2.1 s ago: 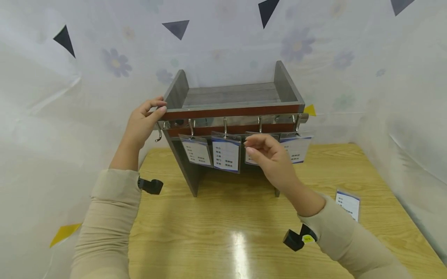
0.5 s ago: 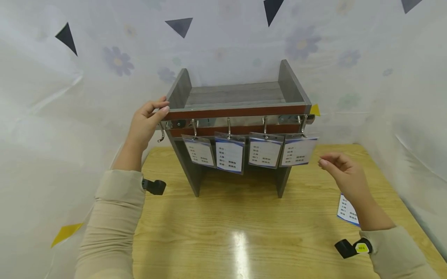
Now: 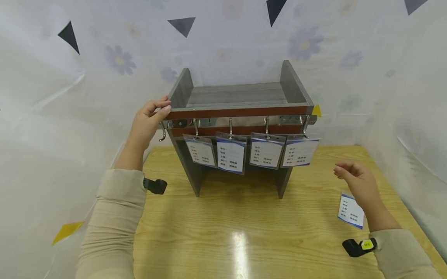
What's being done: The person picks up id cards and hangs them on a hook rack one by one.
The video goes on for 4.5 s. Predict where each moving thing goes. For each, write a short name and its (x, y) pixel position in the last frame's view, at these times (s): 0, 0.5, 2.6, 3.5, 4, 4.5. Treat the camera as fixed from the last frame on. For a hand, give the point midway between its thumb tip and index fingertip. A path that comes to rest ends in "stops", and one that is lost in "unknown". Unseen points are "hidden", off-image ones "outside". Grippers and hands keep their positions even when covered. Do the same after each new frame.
blue and white ID card in clear sleeve: (351, 211) (351, 211) hidden (347, 209) (344, 209) (341, 209)
right hand: (337, 168) (343, 177) unknown

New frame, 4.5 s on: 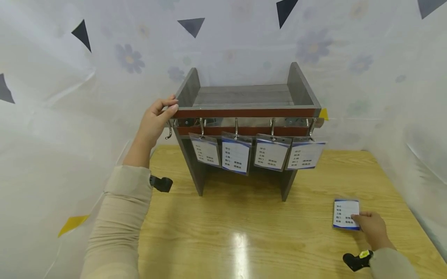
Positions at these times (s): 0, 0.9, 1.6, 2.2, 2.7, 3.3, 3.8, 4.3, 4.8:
blue and white ID card in clear sleeve: (346, 214) (334, 197) (322, 197) (315, 204) (311, 208) (294, 211) (276, 211) (256, 214) (246, 207)
right hand: (357, 215) (345, 197) (334, 195) (327, 201) (326, 204) (309, 211) (291, 207) (269, 205) (259, 195)

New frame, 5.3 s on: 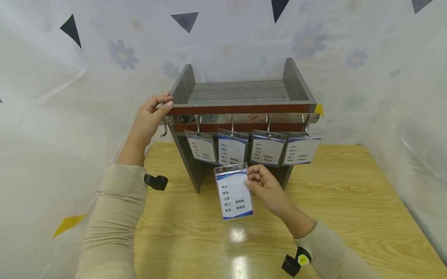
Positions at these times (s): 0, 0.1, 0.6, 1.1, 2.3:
blue and white ID card in clear sleeve: (234, 192) (234, 192) (227, 193) (217, 191) hidden
right hand: (248, 178) (247, 175) (238, 171) (228, 170) unknown

